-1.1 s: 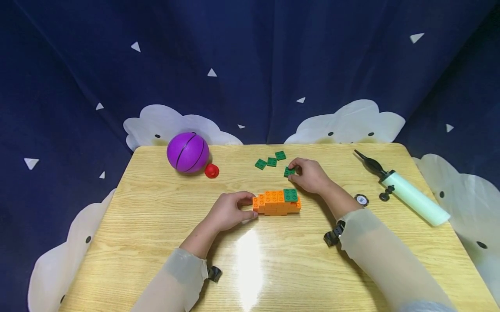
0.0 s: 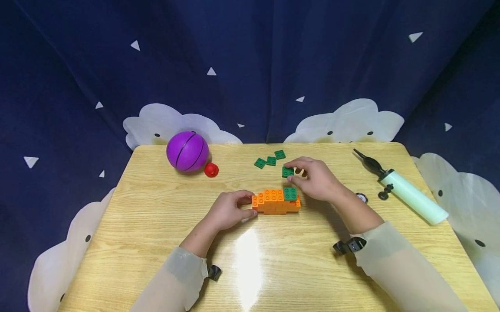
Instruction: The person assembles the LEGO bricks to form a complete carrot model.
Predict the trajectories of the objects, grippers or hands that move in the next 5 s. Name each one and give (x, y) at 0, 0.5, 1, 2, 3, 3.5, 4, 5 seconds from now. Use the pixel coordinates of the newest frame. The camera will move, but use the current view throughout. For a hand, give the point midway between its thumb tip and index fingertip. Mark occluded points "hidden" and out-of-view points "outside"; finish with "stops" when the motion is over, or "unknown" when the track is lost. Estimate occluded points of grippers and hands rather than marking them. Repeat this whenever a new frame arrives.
green square LEGO plate: (287, 172) (284, 177) (278, 187) (278, 195) stops
left hand: (257, 204) (258, 205) (258, 204) (258, 205) (258, 205) (258, 205) (258, 205) (256, 179)
right hand: (288, 172) (285, 176) (279, 188) (278, 195) (284, 196) (295, 203) stops

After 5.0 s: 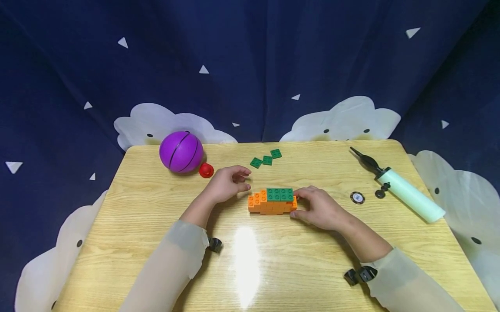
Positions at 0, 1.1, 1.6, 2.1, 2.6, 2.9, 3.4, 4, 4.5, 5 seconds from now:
green square LEGO plate: (256, 163) (256, 162) (253, 165) (247, 167) (245, 172) (245, 177) (247, 185) (255, 193) (259, 194) (259, 194)
left hand: (252, 180) (258, 162) (255, 164) (249, 168) (248, 173) (249, 178) (251, 186) (259, 194) (263, 196) (264, 195)

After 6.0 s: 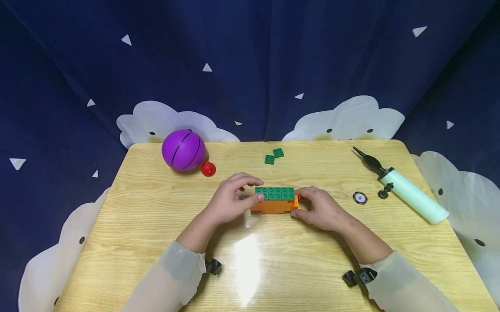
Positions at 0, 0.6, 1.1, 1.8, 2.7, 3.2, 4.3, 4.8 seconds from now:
green square LEGO plate: (270, 159) (270, 159) (270, 159) (270, 159) (270, 159) (268, 160) (266, 165) (262, 168)
left hand: (265, 191) (264, 177) (262, 168) (266, 164) (269, 161) (268, 162) (267, 165) (263, 168)

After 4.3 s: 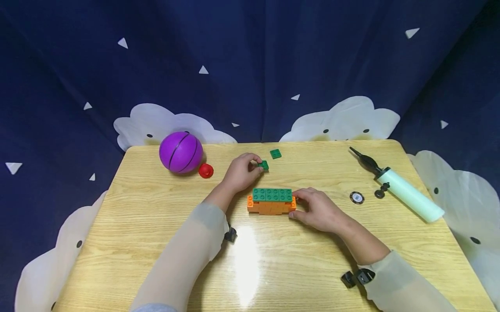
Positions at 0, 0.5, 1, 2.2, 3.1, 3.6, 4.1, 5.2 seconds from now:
green square LEGO plate: (263, 166) (259, 169) (259, 170) (250, 192) stops
left hand: (264, 166) (260, 169) (259, 171) (251, 192) (258, 193) (259, 193) (259, 193) (254, 204)

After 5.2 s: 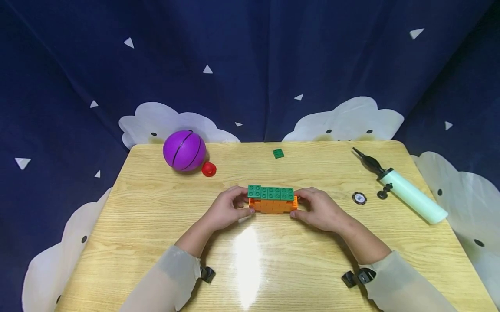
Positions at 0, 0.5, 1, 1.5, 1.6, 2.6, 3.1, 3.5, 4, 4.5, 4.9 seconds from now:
green square LEGO plate: (278, 153) (278, 153) (278, 153) (278, 153) (278, 153) (278, 153) (278, 156) (280, 160) (282, 162) (287, 167) (292, 171)
right hand: (292, 205) (297, 203) (294, 188) (290, 172) (290, 171) (281, 155) (279, 156) (282, 159) (284, 162) (288, 167) (293, 170)

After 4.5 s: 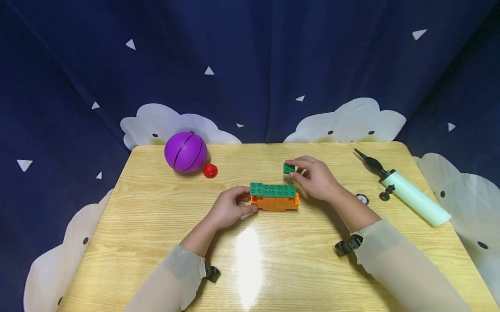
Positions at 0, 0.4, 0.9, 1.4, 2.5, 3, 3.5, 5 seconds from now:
green square LEGO plate: (276, 191) (275, 190) (276, 190) (276, 191) (276, 191) (276, 190) (277, 190) (274, 175)
green square LEGO plate: (265, 191) (265, 190) (266, 190) (266, 190) (266, 191) (266, 190) (266, 190) (263, 175)
green square LEGO plate: (256, 189) (256, 188) (256, 188) (256, 189) (257, 188) (257, 188) (257, 189) (258, 172)
green square LEGO plate: (289, 168) (294, 173) (297, 181) (295, 190) (296, 190) (297, 189) (297, 189) (291, 172)
right hand: (290, 169) (294, 172) (297, 180) (294, 188) (295, 189) (297, 189) (299, 204) (295, 197)

